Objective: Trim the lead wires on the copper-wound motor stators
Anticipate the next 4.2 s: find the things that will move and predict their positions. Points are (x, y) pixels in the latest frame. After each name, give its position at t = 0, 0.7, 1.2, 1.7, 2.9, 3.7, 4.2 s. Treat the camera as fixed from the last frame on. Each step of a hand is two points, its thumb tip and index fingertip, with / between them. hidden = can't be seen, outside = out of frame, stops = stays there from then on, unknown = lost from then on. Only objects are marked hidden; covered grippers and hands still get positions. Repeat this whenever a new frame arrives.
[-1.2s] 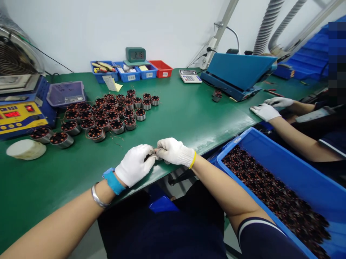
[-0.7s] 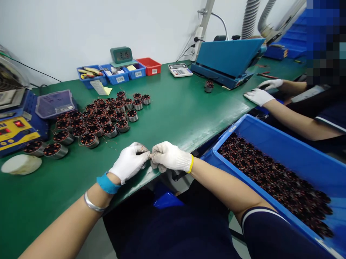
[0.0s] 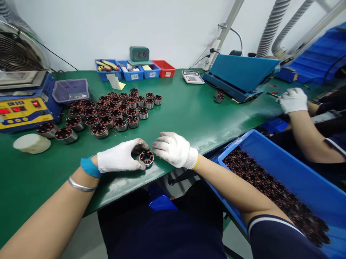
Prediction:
copper-wound motor stator: (146, 158) (150, 156) (157, 150) (165, 166) (162, 158) (156, 163) (152, 158)
left hand: (146, 165)/(148, 150) (147, 162)/(151, 148) (161, 162)/(160, 140) (161, 171)/(147, 164) (162, 166)/(163, 152) (161, 170)/(160, 153) (155, 166)/(157, 155)
right hand: (159, 154)/(152, 151) (159, 155)/(160, 159) (168, 155)/(168, 158) (175, 162)/(177, 165) (172, 160)/(173, 164) (175, 163)/(172, 159) (164, 166)/(166, 166)

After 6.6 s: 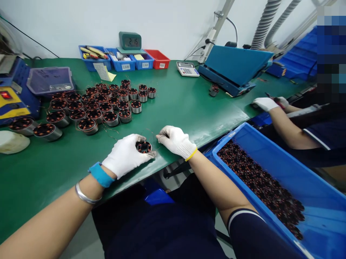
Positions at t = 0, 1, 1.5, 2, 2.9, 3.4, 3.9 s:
copper-wound motor stator: (143, 148) (142, 151) (143, 151) (148, 145) (151, 151) (152, 159) (148, 150)
left hand: (154, 152)/(145, 143) (152, 160)/(147, 143) (152, 159)/(148, 143) (150, 160)/(153, 140) (146, 148)/(145, 147) (153, 168)/(151, 162) (147, 153)/(148, 150)
right hand: (157, 136)/(159, 140) (157, 160)/(151, 151) (154, 149)/(152, 148) (161, 152)/(158, 151) (165, 150)/(162, 148) (162, 157)/(162, 152) (163, 148)/(164, 146)

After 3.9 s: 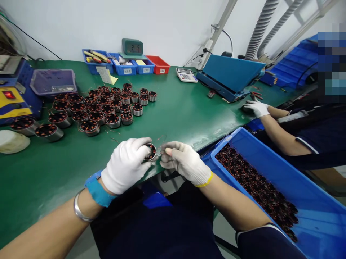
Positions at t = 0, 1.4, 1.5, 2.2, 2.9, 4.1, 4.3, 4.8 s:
copper-wound motor stator: (149, 152) (147, 155) (148, 154) (150, 156) (151, 166) (149, 155) (149, 155) (146, 151)
left hand: (148, 155)/(149, 152) (150, 159)/(149, 158) (150, 159)/(149, 159) (155, 151)/(154, 159) (144, 140)/(140, 152) (155, 158)/(152, 144) (157, 161)/(154, 147) (154, 155)/(147, 142)
right hand: (164, 150)/(164, 149) (158, 154)/(154, 147) (158, 153)/(153, 149) (159, 150)/(156, 149) (163, 160)/(163, 162) (181, 142)/(182, 131) (166, 156)/(159, 149) (180, 152)/(176, 147)

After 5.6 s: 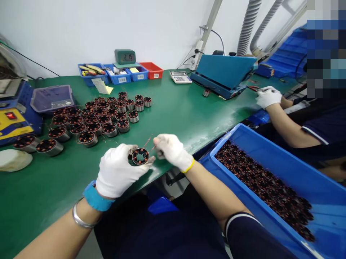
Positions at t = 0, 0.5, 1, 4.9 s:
right hand: (155, 136)/(162, 144) (149, 135)/(147, 140) (142, 147)/(144, 151) (151, 200)/(154, 147)

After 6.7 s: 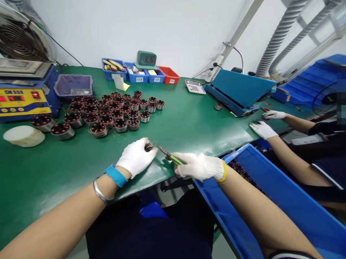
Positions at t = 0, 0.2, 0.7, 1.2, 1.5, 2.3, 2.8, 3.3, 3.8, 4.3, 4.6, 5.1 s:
copper-wound motor stator: (149, 147) (149, 148) (149, 147) (149, 147) (149, 147) (149, 147) (146, 151) (146, 146) (145, 159) (145, 159) (152, 160) (148, 154)
green-handled wire cutters: (173, 157) (168, 156) (169, 154) (168, 154) (168, 152) (168, 149) (172, 149) (171, 150) (176, 149) (186, 148) (186, 146) (178, 174)
left hand: (154, 149)/(150, 151) (153, 149)/(150, 151) (154, 149)/(150, 151) (154, 149)/(150, 151) (153, 149)/(150, 151) (153, 149)/(150, 152) (155, 156)/(148, 142) (155, 151)/(150, 144) (156, 142)/(153, 129) (137, 155)/(138, 154) (155, 164)/(161, 147) (151, 152)/(149, 153)

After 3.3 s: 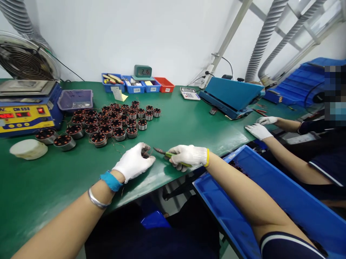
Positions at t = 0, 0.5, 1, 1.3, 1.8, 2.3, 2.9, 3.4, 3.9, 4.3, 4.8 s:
copper-wound motor stator: (145, 153) (144, 166) (144, 166) (151, 166) (147, 160) (150, 157) (149, 159) (135, 166) (185, 136) (196, 107) (196, 107)
green-handled wire cutters: (168, 155) (172, 153) (181, 152) (182, 150) (173, 177) (170, 174) (170, 174) (177, 158) (177, 158) (177, 158) hidden
copper-wound motor stator: (132, 132) (132, 132) (132, 132) (132, 132) (132, 132) (132, 132) (132, 132) (132, 132) (132, 132) (133, 130) (139, 149)
left hand: (154, 157)/(149, 150) (154, 148)/(151, 136) (137, 162)/(137, 161) (154, 170)/(159, 152) (149, 158)/(148, 160) (151, 157)/(150, 158) (151, 159)/(149, 159) (121, 125)/(121, 127) unknown
right hand: (170, 163)/(170, 160) (170, 161)/(168, 158) (178, 153)/(174, 151) (179, 153)/(174, 149) (172, 190)/(162, 175) (163, 183)/(158, 175) (164, 182)/(163, 176) (133, 176)/(134, 153) (182, 141)/(185, 135) (181, 136)/(186, 128) (162, 162)/(160, 150)

